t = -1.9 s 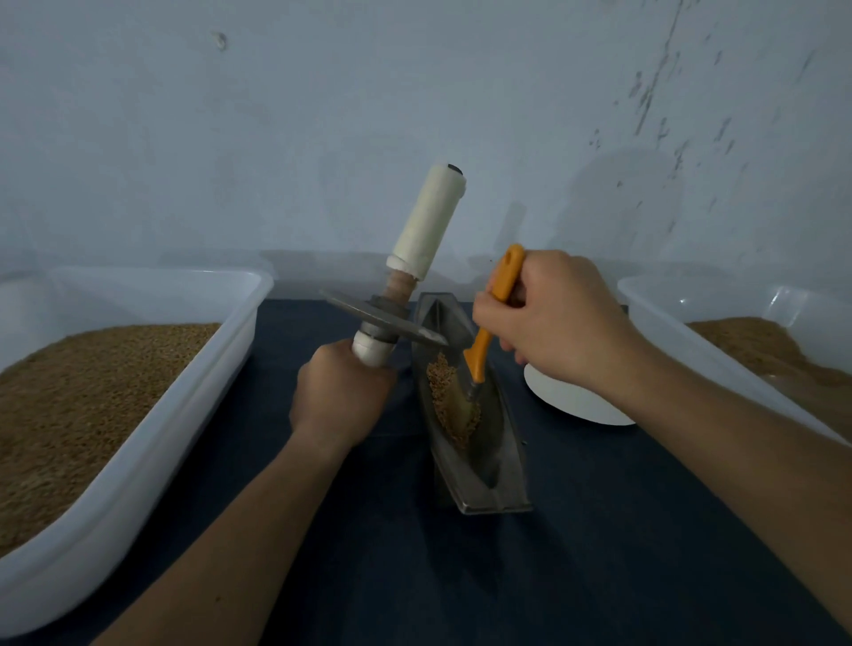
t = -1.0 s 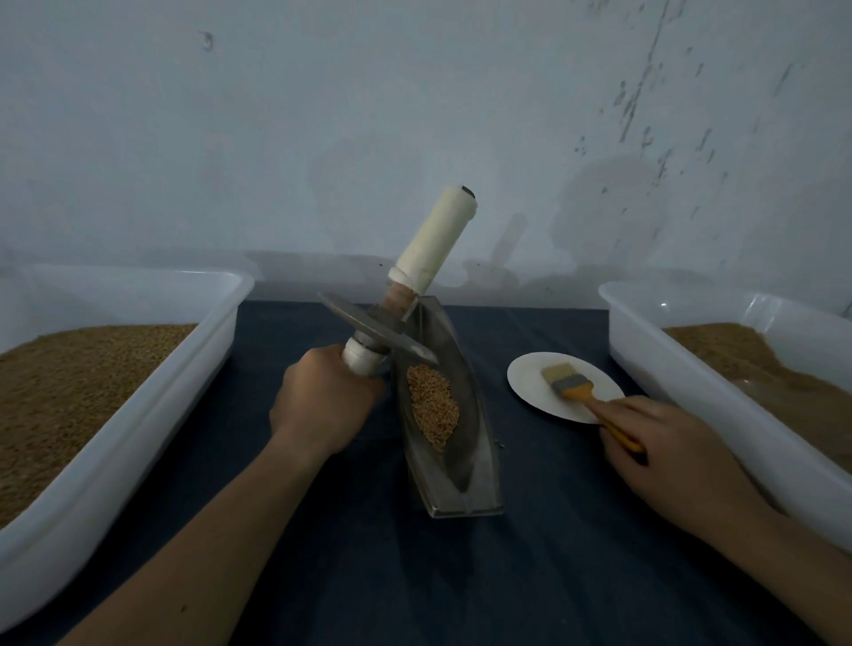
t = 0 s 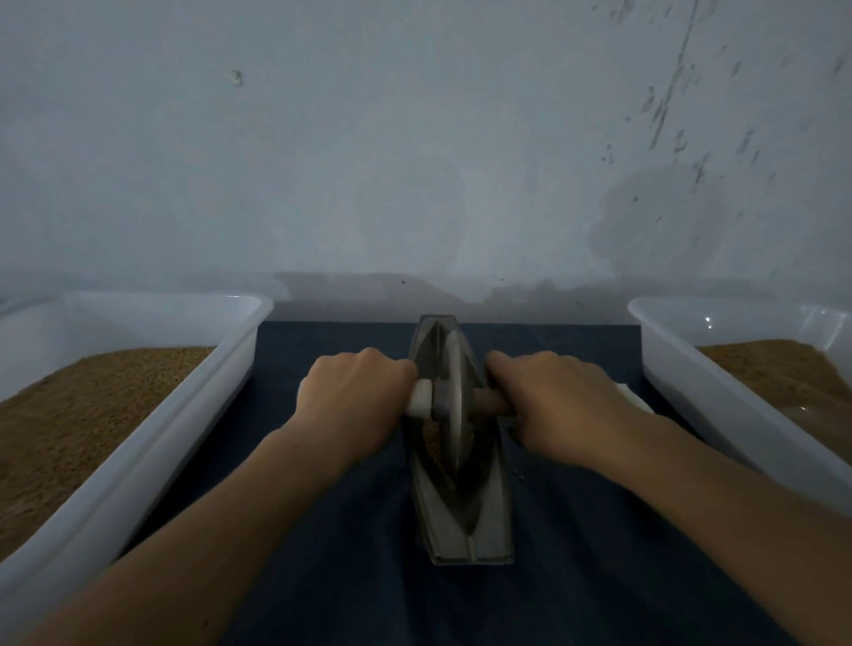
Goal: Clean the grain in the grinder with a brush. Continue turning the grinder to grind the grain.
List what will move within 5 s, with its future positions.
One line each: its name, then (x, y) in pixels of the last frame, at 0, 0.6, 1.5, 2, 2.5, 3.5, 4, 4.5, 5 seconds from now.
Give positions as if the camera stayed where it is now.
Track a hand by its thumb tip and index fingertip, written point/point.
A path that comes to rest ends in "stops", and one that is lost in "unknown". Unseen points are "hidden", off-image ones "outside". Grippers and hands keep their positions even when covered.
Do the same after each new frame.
metal grinding wheel with white handles: (455, 398) (457, 380) (449, 360) (456, 403) (452, 370) (458, 399) (458, 373) (459, 410) (449, 349)
left hand: (389, 394)/(393, 386) (406, 390)/(409, 368) (394, 369)/(396, 359) (384, 409)/(386, 396) (394, 381)/(392, 368) (384, 398)/(387, 391) (390, 369)/(395, 361) (386, 406)/(386, 398) (394, 345)/(396, 339)
right hand: (515, 417)/(509, 393) (515, 408)/(518, 389) (498, 374)/(507, 368) (515, 414)/(527, 405) (501, 387)/(518, 384) (517, 412)/(529, 412) (508, 388)/(516, 388) (525, 422)/(538, 419) (500, 358)/(508, 361)

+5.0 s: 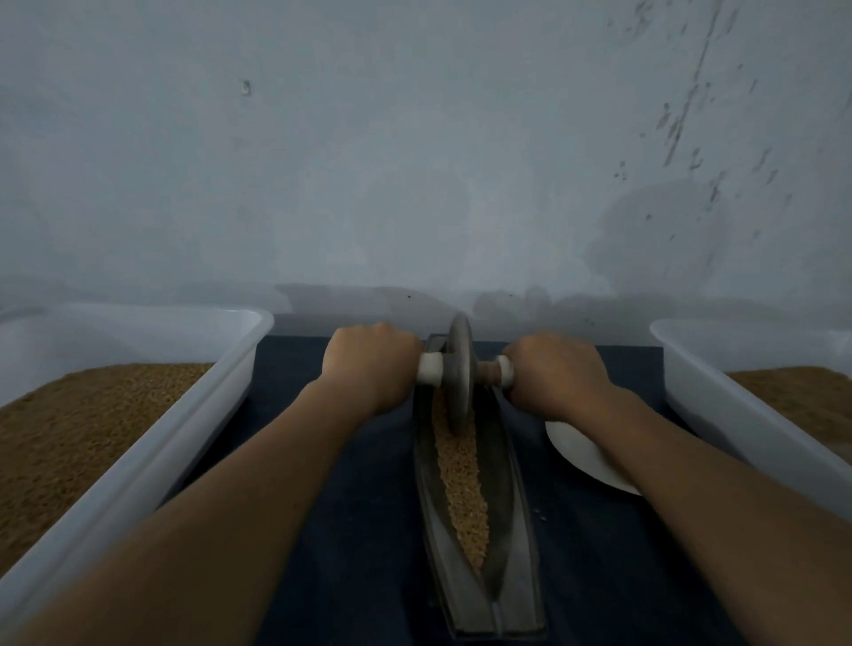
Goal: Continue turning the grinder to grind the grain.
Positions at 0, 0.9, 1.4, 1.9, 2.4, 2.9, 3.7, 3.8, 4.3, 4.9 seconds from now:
metal grinding wheel with white handles: (461, 372) (458, 376) (480, 448) (458, 389) (471, 414) (475, 425) (463, 428) (479, 447) (463, 378) (463, 400)
left hand: (401, 366)/(404, 359) (400, 380)/(401, 374) (397, 445)/(398, 432) (393, 396)/(395, 390) (399, 409)/(400, 397) (397, 427)/(397, 411) (389, 431)/(391, 424) (390, 443)/(393, 435) (397, 374)/(400, 367) (393, 392)/(396, 384)
right hand: (514, 382)/(523, 386) (514, 392)/(522, 392) (549, 467)/(570, 468) (516, 395)/(528, 399) (529, 434)/(542, 431) (538, 450)/(552, 449) (539, 441)/(554, 440) (550, 460)/(567, 458) (515, 397)/(525, 394) (523, 408)/(525, 403)

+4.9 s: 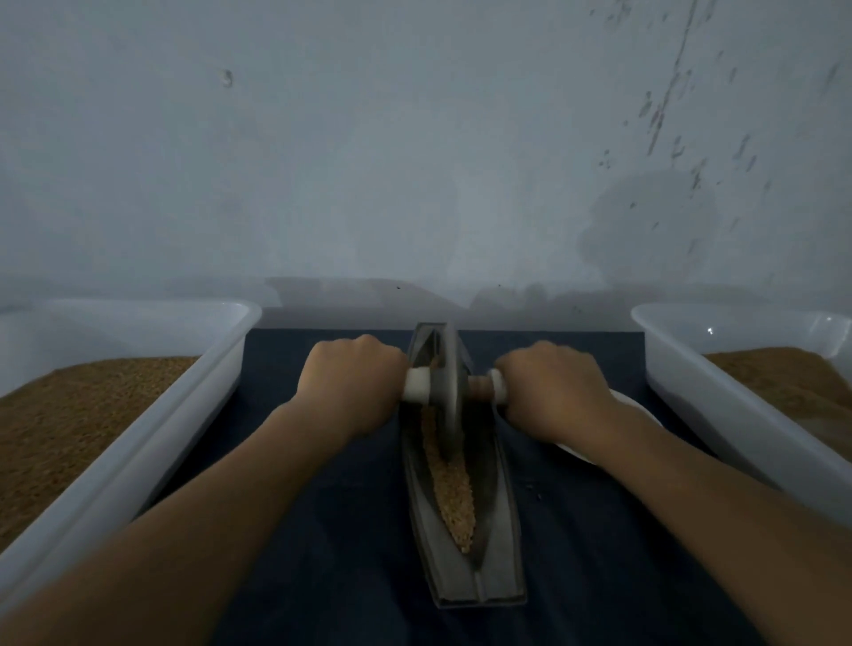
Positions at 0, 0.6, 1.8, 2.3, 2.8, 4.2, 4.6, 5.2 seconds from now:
metal grinding wheel with white handles: (450, 386) (466, 430) (445, 362) (463, 423) (442, 383) (444, 369) (455, 421) (442, 364)
left hand: (381, 380)/(384, 372) (379, 425)/(382, 417) (382, 365)/(384, 359) (386, 419)/(389, 404) (381, 390)/(381, 386) (385, 368)/(387, 365) (381, 424)/(379, 419) (381, 370)/(381, 372)
right hand: (509, 393)/(510, 388) (532, 441)/(544, 438) (502, 370)/(510, 374) (529, 434)/(542, 434) (503, 388)/(512, 387) (504, 377)/(509, 375) (529, 432)/(539, 430) (501, 375)/(505, 372)

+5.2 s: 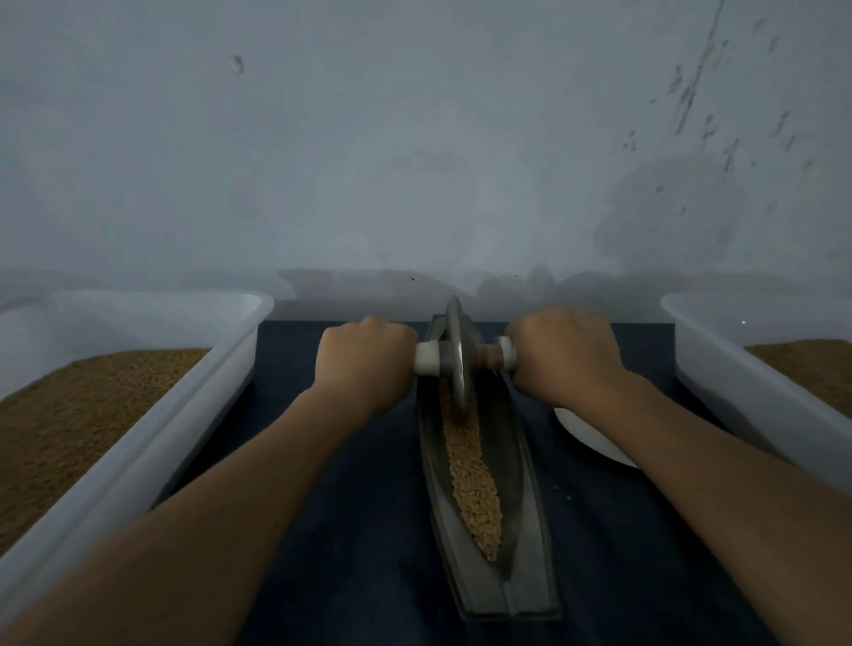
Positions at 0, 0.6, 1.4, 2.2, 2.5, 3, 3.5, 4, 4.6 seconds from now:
metal grinding wheel with white handles: (459, 357) (470, 378) (470, 387) (471, 379) (465, 389) (472, 372) (480, 433) (470, 363) (482, 424)
left hand: (395, 363)/(396, 364) (401, 367)/(403, 362) (399, 378)/(400, 369) (401, 373)/(402, 365) (400, 390)/(399, 379) (401, 363)/(403, 356) (395, 444)/(391, 424) (399, 363)/(403, 355) (396, 427)/(395, 411)
right hand: (520, 368)/(525, 365) (530, 387)/(540, 385) (533, 398)/(544, 392) (533, 387)/(540, 384) (537, 400)/(541, 395) (527, 384)/(530, 381) (562, 444)/(575, 439) (527, 379)/(526, 373) (547, 430)/(554, 421)

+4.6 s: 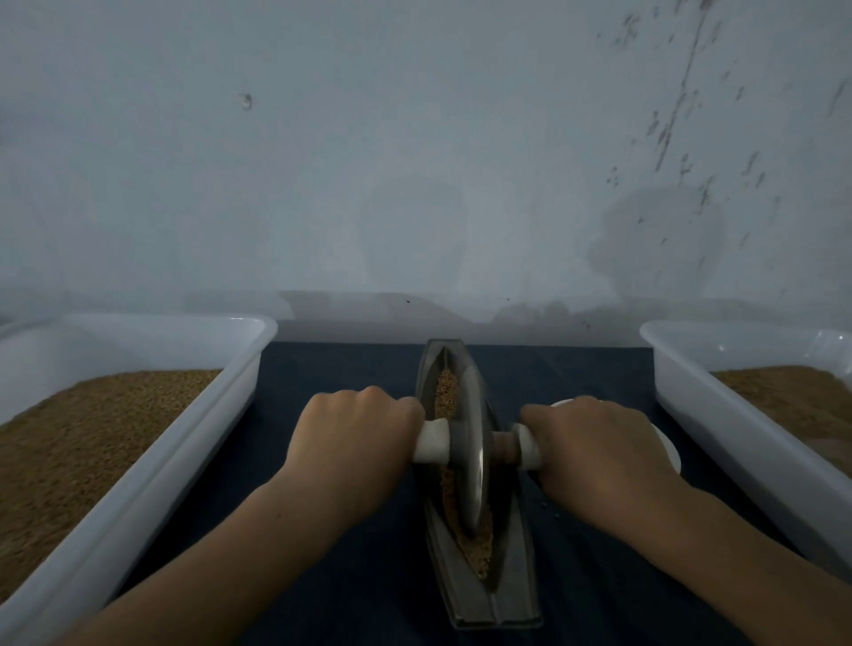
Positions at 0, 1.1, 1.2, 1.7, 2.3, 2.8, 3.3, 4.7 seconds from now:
metal grinding wheel with white handles: (473, 445) (463, 396) (460, 382) (478, 446) (466, 440) (458, 380) (475, 447) (470, 449)
left hand: (392, 447)/(392, 432) (400, 394)/(400, 382) (400, 377)/(402, 370) (395, 441)/(398, 425) (393, 444)/(393, 435) (397, 379)/(399, 374) (392, 441)/(394, 435) (391, 452)/(393, 441)
right hand: (534, 451)/(540, 442) (507, 409)/(522, 406) (504, 393)/(519, 395) (540, 464)/(553, 460) (535, 455)/(548, 449) (509, 387)/(514, 388) (542, 457)/(557, 453) (546, 457)/(558, 456)

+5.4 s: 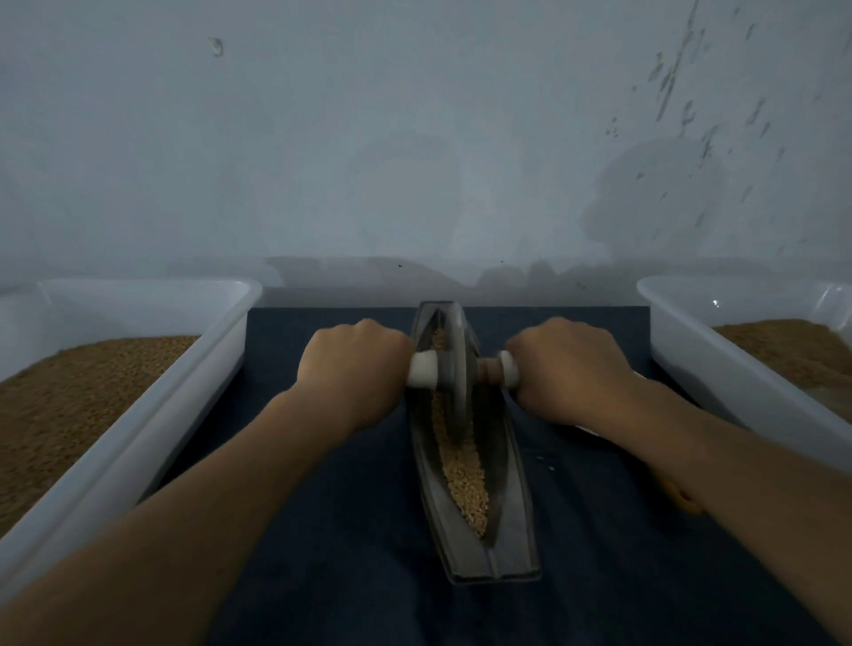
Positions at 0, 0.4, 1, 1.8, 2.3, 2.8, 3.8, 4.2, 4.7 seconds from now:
metal grinding wheel with white handles: (458, 370) (458, 372) (472, 412) (471, 407) (456, 373) (457, 348) (454, 364) (463, 393) (466, 401)
left hand: (390, 376)/(394, 364) (388, 368)/(391, 361) (387, 412)/(386, 403) (389, 408)/(391, 394) (389, 377)/(390, 369) (389, 345)/(391, 340) (388, 368)/(388, 362) (388, 387)/(388, 379) (389, 408)/(388, 396)
right hand: (523, 385)/(532, 383) (520, 373)/(530, 373) (548, 422)/(560, 415) (541, 415)/(553, 412) (522, 375)/(529, 375) (512, 356)/(516, 353) (521, 375)/(532, 372) (531, 391)/(541, 386) (544, 414)/(556, 401)

